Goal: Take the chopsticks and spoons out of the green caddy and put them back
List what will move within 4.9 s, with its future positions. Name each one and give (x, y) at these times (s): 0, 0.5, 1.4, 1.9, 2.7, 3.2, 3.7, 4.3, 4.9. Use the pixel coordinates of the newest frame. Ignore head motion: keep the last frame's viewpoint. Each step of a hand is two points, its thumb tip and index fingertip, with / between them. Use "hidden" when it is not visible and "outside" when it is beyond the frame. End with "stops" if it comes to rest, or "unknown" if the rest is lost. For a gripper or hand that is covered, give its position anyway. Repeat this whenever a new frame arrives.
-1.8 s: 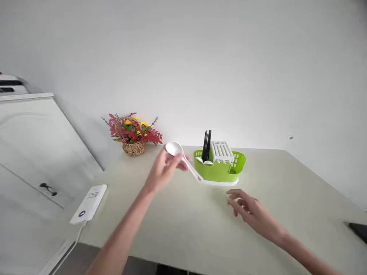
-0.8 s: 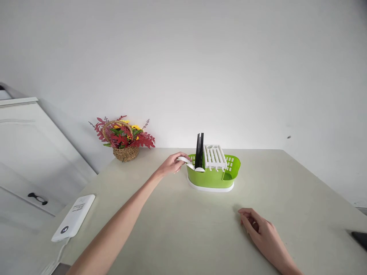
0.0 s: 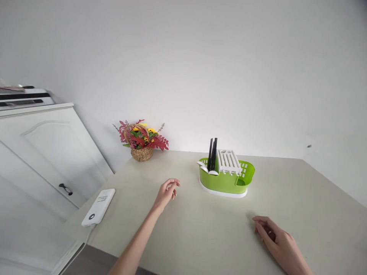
green utensil caddy: (225, 176) (225, 176) (225, 176) (224, 180) (217, 179) stops
left hand: (178, 182)/(179, 184) (172, 225)/(174, 233) (172, 225)/(175, 234) (171, 228)/(176, 234) (172, 228)/(176, 236) (171, 228)/(175, 234) (170, 229)/(174, 234) (171, 228)/(174, 235) (172, 172)/(172, 172)
right hand: (256, 226)/(254, 223) (257, 227)/(256, 224) (248, 199)/(252, 179) (234, 200)/(234, 183) (241, 212)/(245, 190) (248, 212)/(250, 198) (250, 214)/(250, 200) (250, 214)/(248, 201) (249, 213)/(246, 200)

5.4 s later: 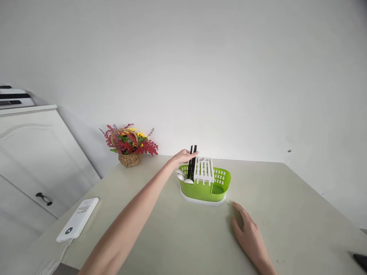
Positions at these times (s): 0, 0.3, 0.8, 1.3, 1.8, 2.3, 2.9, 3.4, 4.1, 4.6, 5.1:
bunch of black chopsticks: (192, 163) (192, 164) (170, 146) (129, 193) (123, 215) (123, 218) (125, 217) (115, 223) stops
left hand: (200, 154)/(193, 156) (201, 153)/(198, 157) (157, 129)/(159, 131) (136, 159)/(139, 160) (139, 184)/(139, 186) (141, 188)/(143, 188) (144, 189)/(144, 182) (174, 167)/(179, 165) (196, 189)/(194, 181) (196, 181)/(191, 178) (183, 158)/(179, 158)

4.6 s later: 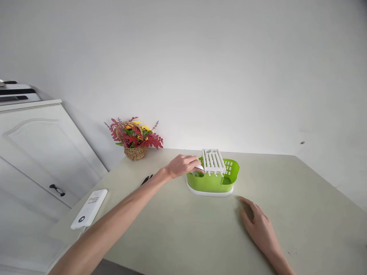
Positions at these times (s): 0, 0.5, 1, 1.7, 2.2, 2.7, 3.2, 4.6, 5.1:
bunch of white spoons: (198, 167) (190, 162) (161, 163) (153, 202) stops
left hand: (204, 171)/(199, 169) (191, 148)/(186, 149) (159, 148)/(154, 159) (164, 189)/(152, 188) (166, 189)/(155, 189) (167, 169)/(162, 169) (185, 204)/(178, 211) unknown

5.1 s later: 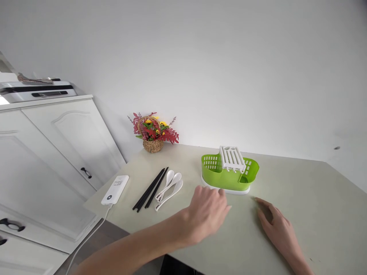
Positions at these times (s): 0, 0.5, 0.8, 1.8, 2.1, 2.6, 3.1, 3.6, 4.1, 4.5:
green utensil caddy: (229, 173) (228, 171) (205, 159) (178, 156) stops
bunch of black chopsticks: (151, 189) (151, 189) (151, 189) (151, 189) (151, 189) (151, 189) (151, 189) (151, 189) (144, 198) (146, 197)
left hand: (226, 209)/(218, 207) (244, 169)/(239, 154) (208, 153)/(210, 143) (176, 149)/(177, 141) (174, 155)/(175, 148) (153, 191)/(152, 194) (144, 193)/(141, 193) (144, 191)/(144, 191) (150, 188)/(147, 192) (153, 193)/(150, 190)

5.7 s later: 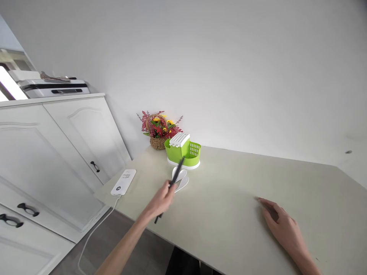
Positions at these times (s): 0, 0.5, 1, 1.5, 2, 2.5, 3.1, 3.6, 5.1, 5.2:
bunch of black chopsticks: (170, 188) (205, 199) (204, 197) (205, 199) (205, 205) stops
left hand: (176, 184)/(175, 189) (206, 202)/(204, 200) (195, 211)/(206, 194) (202, 205)/(207, 197) (184, 188)/(180, 177) (181, 184)/(174, 179) (181, 182)/(175, 176) (180, 181)/(176, 178) (177, 180)/(173, 184) (176, 179)/(173, 184)

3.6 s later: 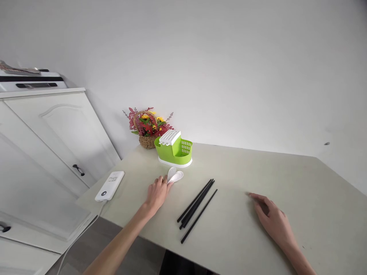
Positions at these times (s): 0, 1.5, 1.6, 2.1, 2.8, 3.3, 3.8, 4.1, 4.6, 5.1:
bunch of white spoons: (171, 179) (170, 179) (170, 180) (169, 177) (169, 178) (168, 178) (168, 178) (170, 179) (214, 190) (244, 201)
left hand: (171, 183)/(167, 180) (168, 182)/(164, 186) (167, 181)/(164, 186) (166, 179)/(161, 184) (166, 182)/(161, 186) (166, 182)/(162, 184) (166, 183)/(162, 186) (167, 183)/(162, 186) (207, 195)/(202, 197) (235, 211)/(237, 211)
right hand: (256, 205)/(251, 198) (256, 206)/(252, 198) (257, 206)/(251, 198) (257, 206)/(252, 198) (257, 205)/(251, 199) (256, 206)/(251, 198) (256, 206)/(251, 199) (256, 205)/(251, 199) (255, 202)/(250, 196) (250, 197)/(245, 188)

